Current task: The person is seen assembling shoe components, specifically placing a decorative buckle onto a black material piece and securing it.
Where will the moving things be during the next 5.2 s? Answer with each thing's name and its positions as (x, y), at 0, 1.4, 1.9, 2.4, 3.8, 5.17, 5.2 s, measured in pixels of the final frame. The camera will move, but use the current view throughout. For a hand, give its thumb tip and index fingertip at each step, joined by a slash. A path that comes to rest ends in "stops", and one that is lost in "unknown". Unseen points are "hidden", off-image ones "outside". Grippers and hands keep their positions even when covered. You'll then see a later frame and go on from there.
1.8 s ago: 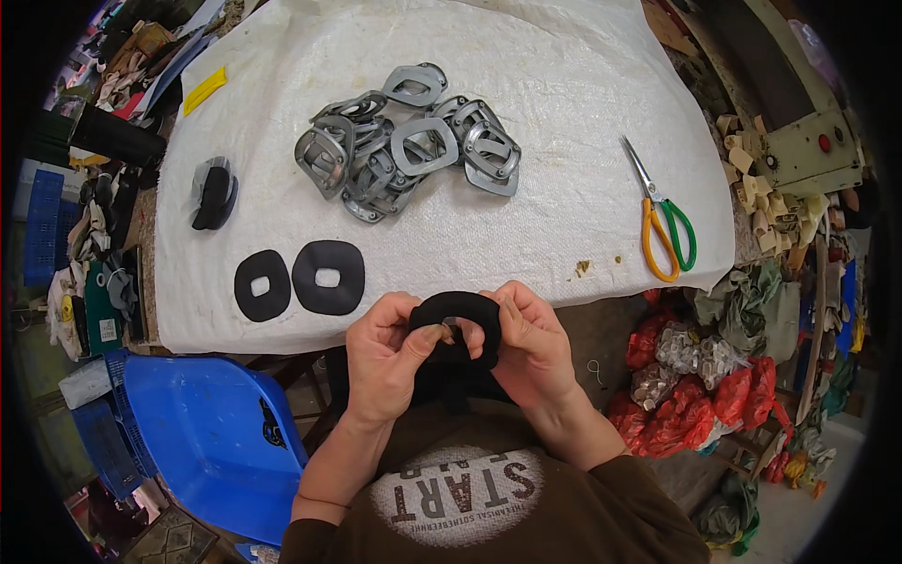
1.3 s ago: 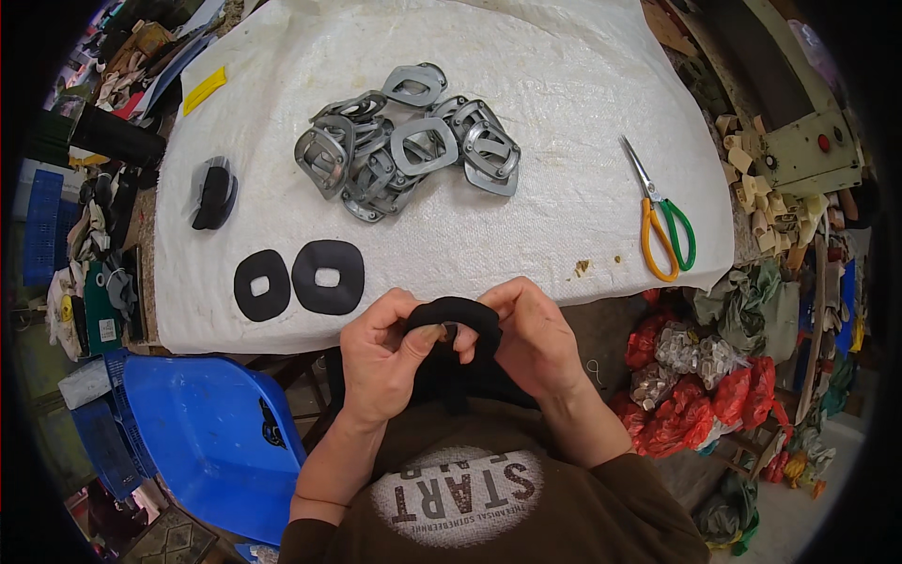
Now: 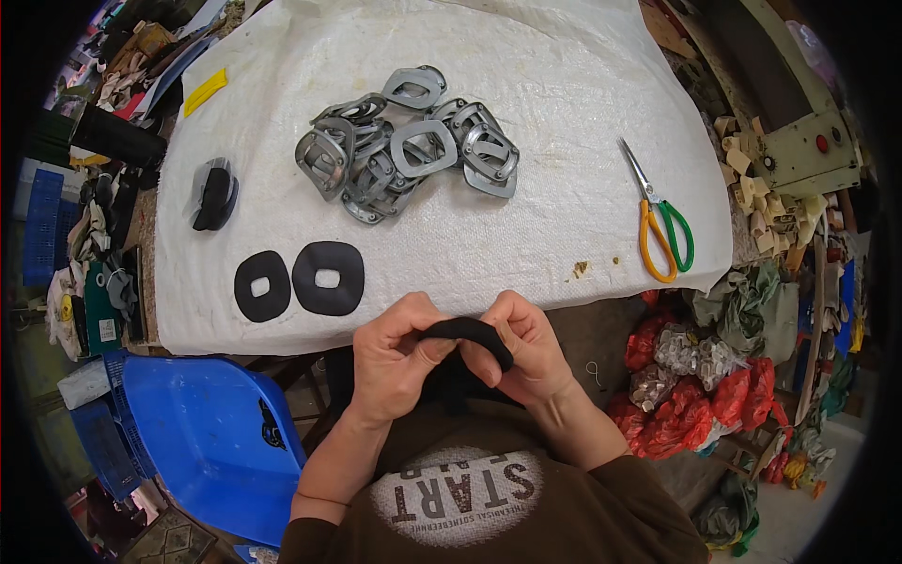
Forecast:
black fabric-covered buckle: (464, 336) (445, 341) (449, 354) (443, 346) (457, 333) (443, 329) (443, 331)
left hand: (451, 337)/(452, 329) (453, 345)/(452, 329) (461, 358)/(457, 343) (456, 353)/(443, 286) (444, 334)/(443, 340) stops
right hand: (506, 326)/(482, 329) (487, 329)/(476, 331) (494, 336)/(486, 346) (502, 349)/(473, 291) (511, 320)/(487, 332) (495, 340)/(488, 338) (495, 339)/(488, 339)

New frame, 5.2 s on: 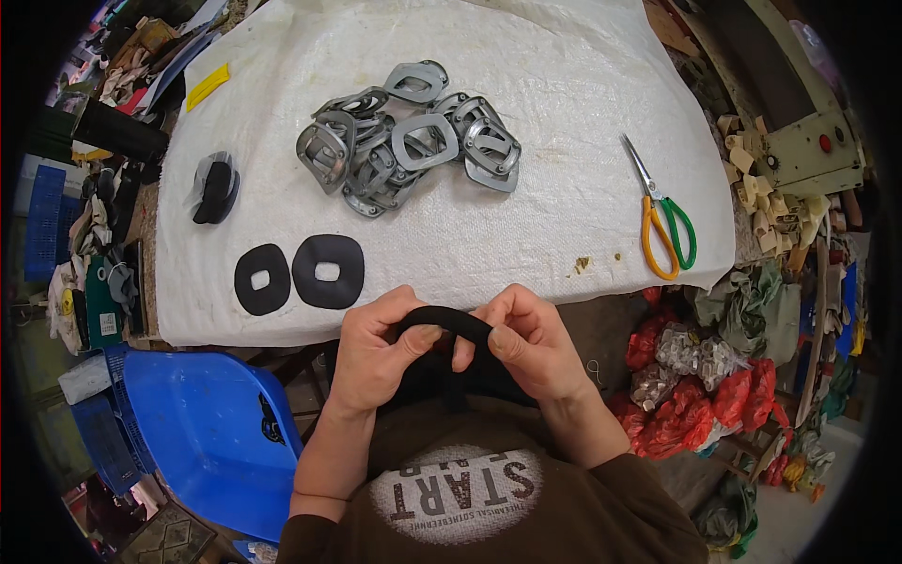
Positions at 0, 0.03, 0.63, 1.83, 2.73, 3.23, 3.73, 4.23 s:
black fabric-covered buckle: (444, 323) (444, 325) (453, 341) (449, 343) (450, 302) (443, 302) (453, 320) (450, 311)
left hand: (439, 331)/(441, 330) (440, 332)/(442, 330) (456, 344)/(450, 334) (464, 347)/(455, 330) (463, 316)/(454, 296) (434, 306)/(430, 304) (446, 320)/(446, 315) (446, 315)/(444, 316)
right hand: (497, 335)/(490, 333) (496, 334)/(489, 334) (506, 323)/(496, 331) (493, 331)/(482, 337) (489, 307)/(482, 294) (499, 302)/(489, 276) (496, 325)/(490, 329) (487, 325)/(471, 306)

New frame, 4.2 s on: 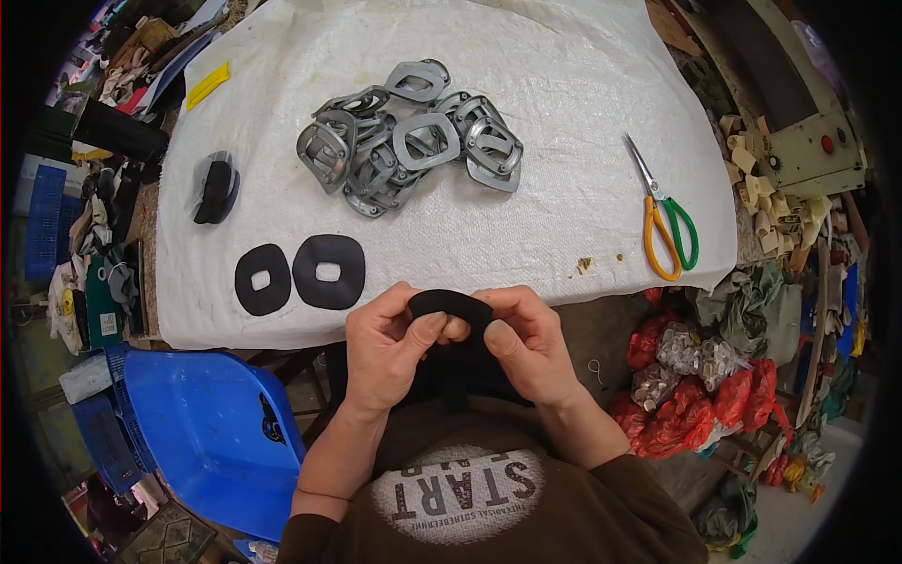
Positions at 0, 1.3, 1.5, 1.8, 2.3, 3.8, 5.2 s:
black fabric-covered buckle: (451, 312) (457, 324) (460, 337) (463, 332) (452, 332) (454, 321) (464, 341)
left hand: (447, 316)/(445, 317) (453, 326)/(447, 317) (458, 338)/(449, 325) (461, 336)/(455, 331) (460, 334)/(447, 327) (454, 330)/(449, 320) (452, 336)/(451, 328)
right hand: (489, 326)/(472, 306) (508, 315)/(495, 324) (513, 339)/(497, 331) (504, 319)/(493, 313) (499, 317)/(492, 321) (479, 335)/(480, 317) (512, 331)/(502, 341)

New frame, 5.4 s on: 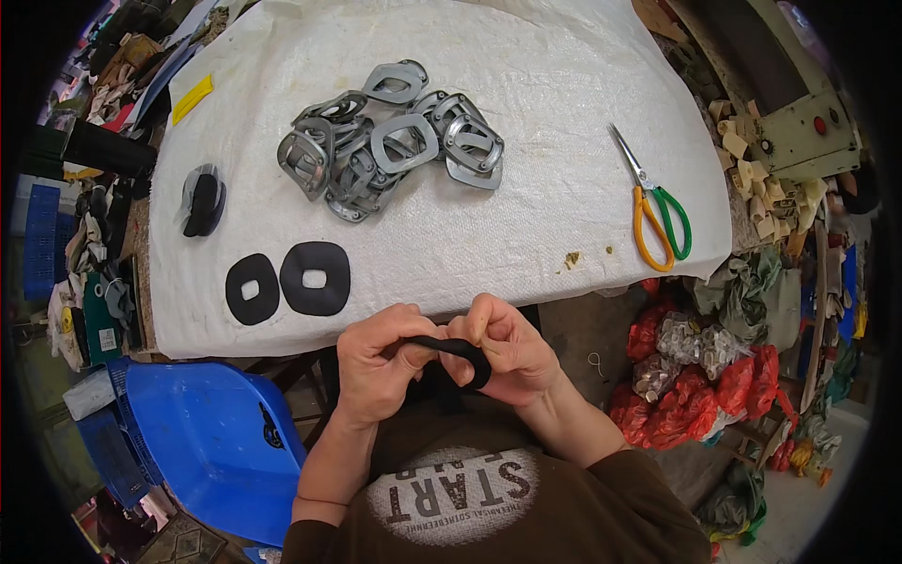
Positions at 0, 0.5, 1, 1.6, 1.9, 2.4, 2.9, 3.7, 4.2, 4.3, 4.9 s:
black fabric-covered buckle: (450, 351) (437, 332) (437, 339) (428, 334) (431, 338) (437, 347) (441, 347) (450, 325) (457, 324) (457, 320) (451, 318)
left hand: (439, 347)/(440, 336) (434, 336)/(434, 330) (435, 341)/(426, 329) (439, 342)/(431, 327) (439, 344)/(433, 329) (446, 350)/(442, 332) (448, 347)/(442, 333) (452, 330)/(446, 319) (446, 333)/(439, 323) (444, 331)/(438, 323) (437, 325)/(430, 318)
right hand: (492, 343)/(482, 341) (487, 326)/(472, 330) (484, 320)/(476, 333) (478, 327)/(469, 327) (475, 320)/(472, 320) (470, 325)/(454, 305) (466, 324)/(451, 320) (483, 328)/(466, 319) (490, 327)/(474, 321) (486, 322)/(468, 317) (501, 310)/(467, 284)

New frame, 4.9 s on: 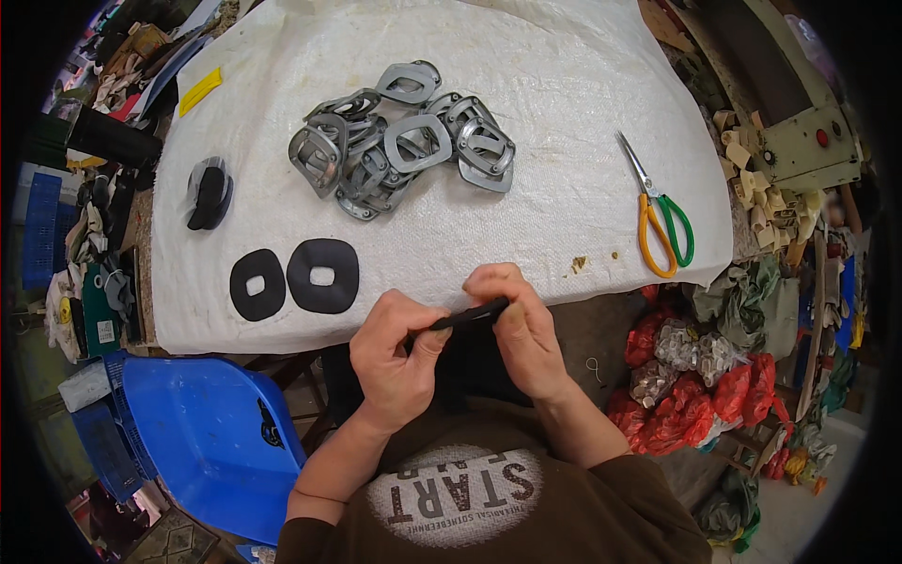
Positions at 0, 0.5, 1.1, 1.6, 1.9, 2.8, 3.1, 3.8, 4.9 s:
black fabric-covered buckle: (462, 317) (480, 315) (467, 326) (467, 341) (469, 345) (456, 324) (439, 320) (435, 316) (232, 403)
left hand: (448, 325)/(440, 317) (469, 352)/(474, 332) (440, 321)/(456, 336) (466, 324)/(469, 356) (456, 315)/(468, 349) (418, 298)/(445, 333) (415, 293)/(433, 323) (417, 300)/(438, 322) (241, 392)/(246, 402)
right hand: (513, 310)/(478, 284) (503, 302)/(490, 269) (498, 310)/(483, 301) (484, 320)/(474, 333) (487, 305)/(470, 325) (483, 316)/(470, 329) (480, 325)/(449, 313) (456, 334)/(458, 286) (377, 307)/(356, 276)

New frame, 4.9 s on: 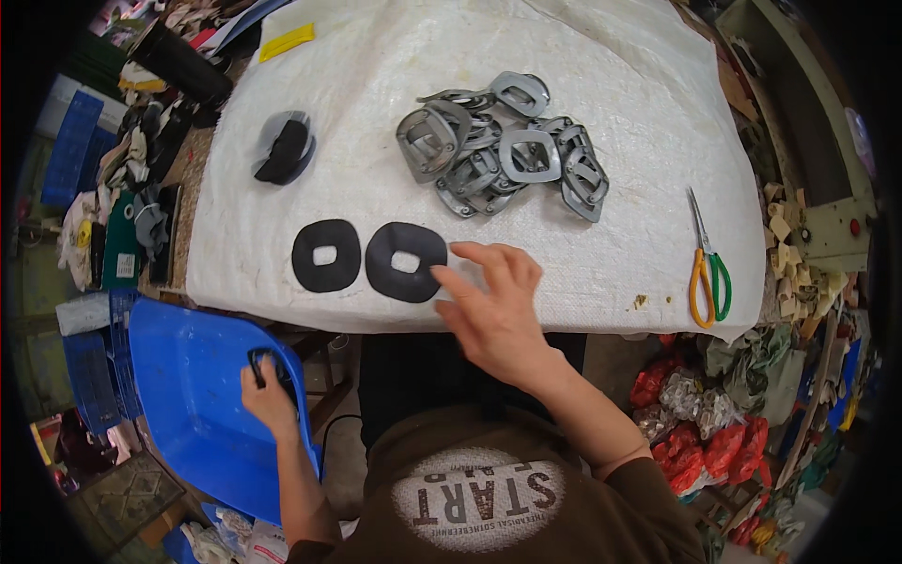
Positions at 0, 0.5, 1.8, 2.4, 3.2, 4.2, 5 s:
black fabric-covered buckle: (271, 375) (289, 389) stops
larger black fabric piece with hole: (406, 262) (470, 264) (519, 263) stops
silver metal buckle: (585, 176) (585, 176) (620, 187) (634, 195) (581, 261) (513, 274) (513, 274)
silver metal buckle: (584, 196) (584, 196) (584, 196) (584, 219) stops
left hand: (266, 360)/(268, 371) (257, 365)/(254, 367) (469, 317)/(486, 289) (570, 273)/(578, 241) (479, 303)/(494, 278) (458, 315)/(469, 299) (455, 315)/(471, 299)
right hand: (454, 305)/(445, 270) (498, 295)/(485, 282) (622, 214)/(621, 205) (655, 215)/(641, 210) (576, 300)/(610, 235) (519, 314)/(534, 267) (519, 313)/(535, 269)

